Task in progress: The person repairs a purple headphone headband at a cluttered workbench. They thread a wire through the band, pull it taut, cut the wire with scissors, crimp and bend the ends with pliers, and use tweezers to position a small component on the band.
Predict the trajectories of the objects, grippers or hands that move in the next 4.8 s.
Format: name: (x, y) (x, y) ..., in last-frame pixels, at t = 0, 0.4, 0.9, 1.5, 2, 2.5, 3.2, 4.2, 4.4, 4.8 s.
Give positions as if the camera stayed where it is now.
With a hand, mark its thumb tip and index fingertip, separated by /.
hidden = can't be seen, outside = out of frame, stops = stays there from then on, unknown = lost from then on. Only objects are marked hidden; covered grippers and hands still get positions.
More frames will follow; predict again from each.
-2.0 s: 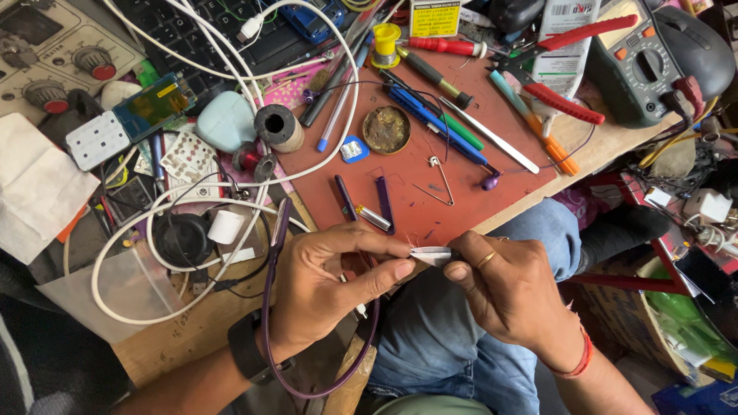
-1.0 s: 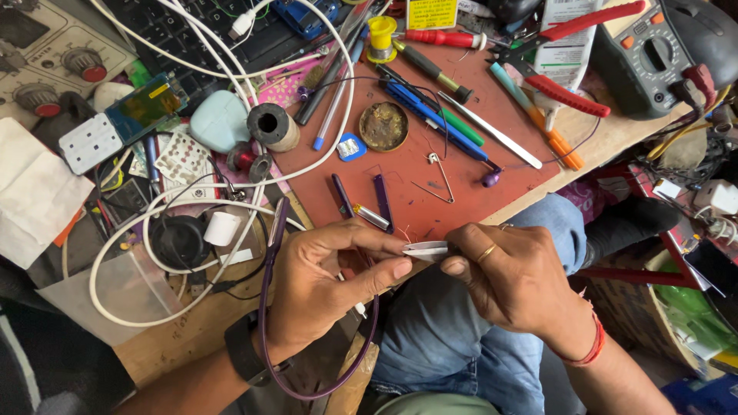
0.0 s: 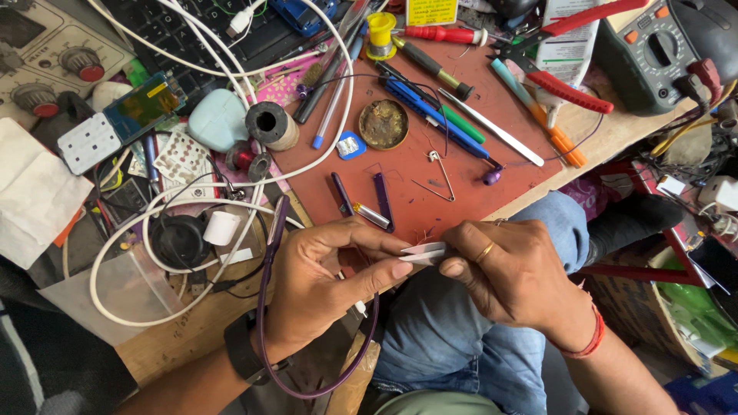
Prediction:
purple headphone neckband: (304, 395) (304, 395) (304, 395) (305, 396) (304, 397) (304, 397) (272, 361) (311, 401) stops
green-handled thread snips: (442, 252) (441, 251) (439, 248) (444, 256) (443, 248) (457, 245) (492, 98) stops
thin dark earphone wire: (413, 244) (413, 243) (412, 240) (417, 243) (410, 238) (415, 245) hidden (418, 258) (418, 259) (423, 264)
left hand: (401, 268)/(407, 251) (398, 266)/(407, 253) (399, 267)/(405, 252) (397, 263)/(406, 249) (396, 263)/(405, 250) (397, 260)/(406, 249) (385, 246)/(388, 235) (390, 250)/(390, 243) stops
right hand: (442, 262)/(452, 244) (438, 262)/(448, 243) (435, 259)/(449, 245) (442, 266)/(450, 248) (442, 258)/(453, 247) (458, 245)/(464, 236) (413, 258)/(426, 209) (442, 270)/(435, 263) (444, 269)/(435, 265) (453, 266)/(436, 275)

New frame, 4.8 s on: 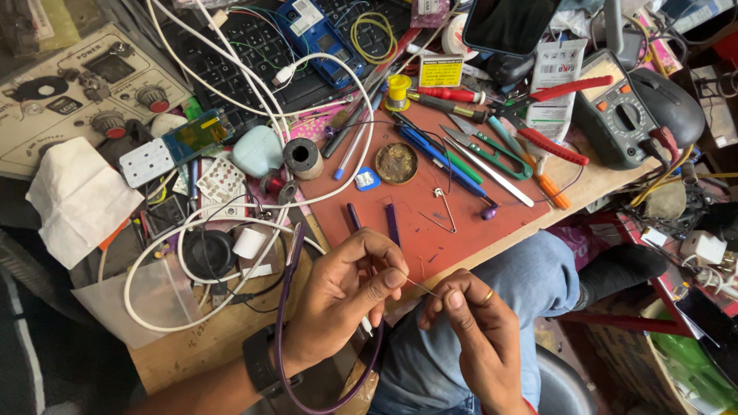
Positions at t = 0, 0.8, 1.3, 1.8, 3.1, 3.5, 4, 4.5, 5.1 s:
purple headphone neckband: (321, 412) (318, 410) (317, 411) (318, 409) (351, 400) (343, 396) (345, 388) (355, 390) (337, 388)
thin dark earphone wire: (427, 290) (427, 294) (426, 295) (450, 286) (424, 266) (421, 281) (429, 303) (431, 313) (427, 311)
left hand: (397, 276)/(399, 272) (397, 274)/(404, 272) (398, 276)/(405, 275) (387, 258)/(394, 258) (397, 255)/(400, 258) (400, 263)/(407, 257) (401, 271)/(409, 250) (408, 282)/(412, 253) (390, 254)/(398, 238)
right hand: (453, 295)/(437, 304) (440, 314)/(454, 291) (450, 301)/(440, 298) (477, 292)/(468, 290) (423, 276)/(464, 253) (426, 293)/(464, 273) (421, 315)/(430, 304) (421, 322)/(430, 308) (434, 314)/(439, 304)

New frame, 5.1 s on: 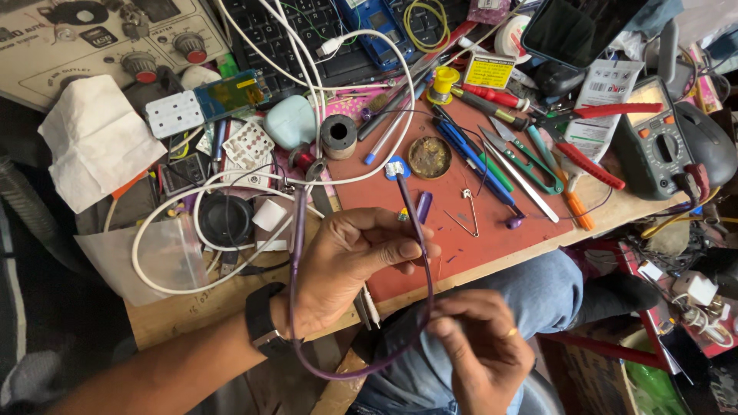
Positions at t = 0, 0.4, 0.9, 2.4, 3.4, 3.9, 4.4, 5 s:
purple headphone neckband: (343, 376) (341, 383) (339, 384) (338, 384) (342, 380) (358, 401) (408, 413) (353, 405)
thin dark earphone wire: (436, 311) (462, 289) (443, 293) (439, 280) (435, 273) (439, 282) stops
left hand: (413, 249)/(422, 234) (415, 253)/(424, 240) (416, 256)/(423, 245) (420, 274)/(426, 260) (422, 268)/(427, 255) (418, 259)/(424, 251) (429, 276)/(430, 267) (421, 272)/(430, 255)
right hand: (442, 315)/(449, 306) (460, 304)/(480, 295) (449, 307)/(461, 299) (438, 285)/(453, 279) (438, 274)/(450, 272) (431, 284)/(449, 273) (433, 293)/(449, 283) (424, 296)/(443, 282)

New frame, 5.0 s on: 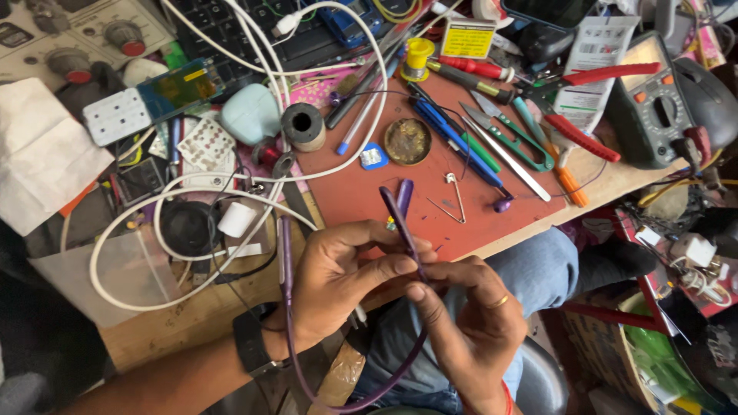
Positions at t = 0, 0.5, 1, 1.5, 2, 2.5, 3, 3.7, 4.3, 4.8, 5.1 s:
purple headphone neckband: (341, 409) (366, 390) (321, 389) (322, 382) (319, 388) (317, 387) (317, 386) (318, 384) (317, 384) (316, 386) (317, 392)
silver metal tweezers: (509, 160) (493, 143) (594, 183) (532, 214) (486, 318) (482, 317) (483, 321) (488, 325) (481, 321) stops
left hand: (406, 264)/(414, 245) (402, 263)/(408, 246) (396, 246)/(408, 238) (399, 247)/(410, 235) (398, 249)/(409, 236) (396, 249)/(406, 235) (395, 249)/(406, 235) (403, 255)/(413, 245) stops
right hand: (411, 289)/(430, 273) (523, 177)/(533, 160) (586, 184)/(614, 176) (499, 209)/(519, 202) (456, 301)/(474, 296) (449, 300)/(467, 295) (446, 298)/(464, 294) (437, 292)/(447, 283) (441, 292)/(451, 277) stops

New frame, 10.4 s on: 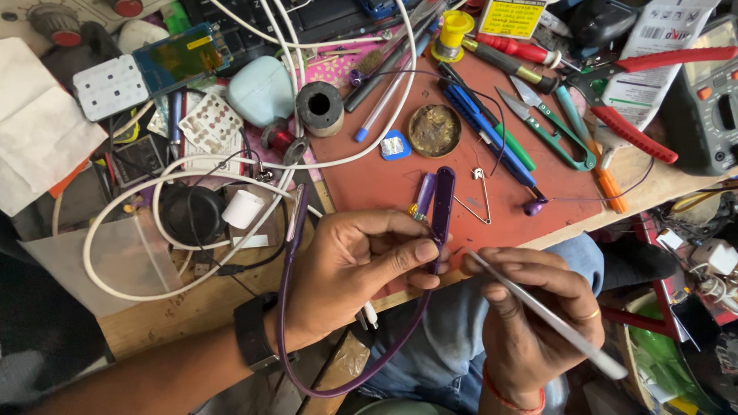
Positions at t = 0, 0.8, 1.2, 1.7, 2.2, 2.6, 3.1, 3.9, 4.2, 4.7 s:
purple headphone neckband: (323, 394) (322, 392) (321, 394) (320, 391) (315, 389) (312, 385) (320, 383) (317, 379) (313, 377) (312, 381)
silver metal tweezers: (547, 315) (537, 330) (533, 332) (531, 333) (509, 331) (471, 330) (515, 318) (508, 330) (515, 279) (514, 268)
right hand: (489, 280)/(509, 272) (490, 288)/(545, 274) (475, 290)/(524, 285) (468, 280)/(504, 284) (464, 281)/(490, 283) (446, 285)/(470, 293) (477, 287)/(507, 282) (460, 278)/(493, 277) (475, 266)/(490, 264) (480, 274)/(492, 264)

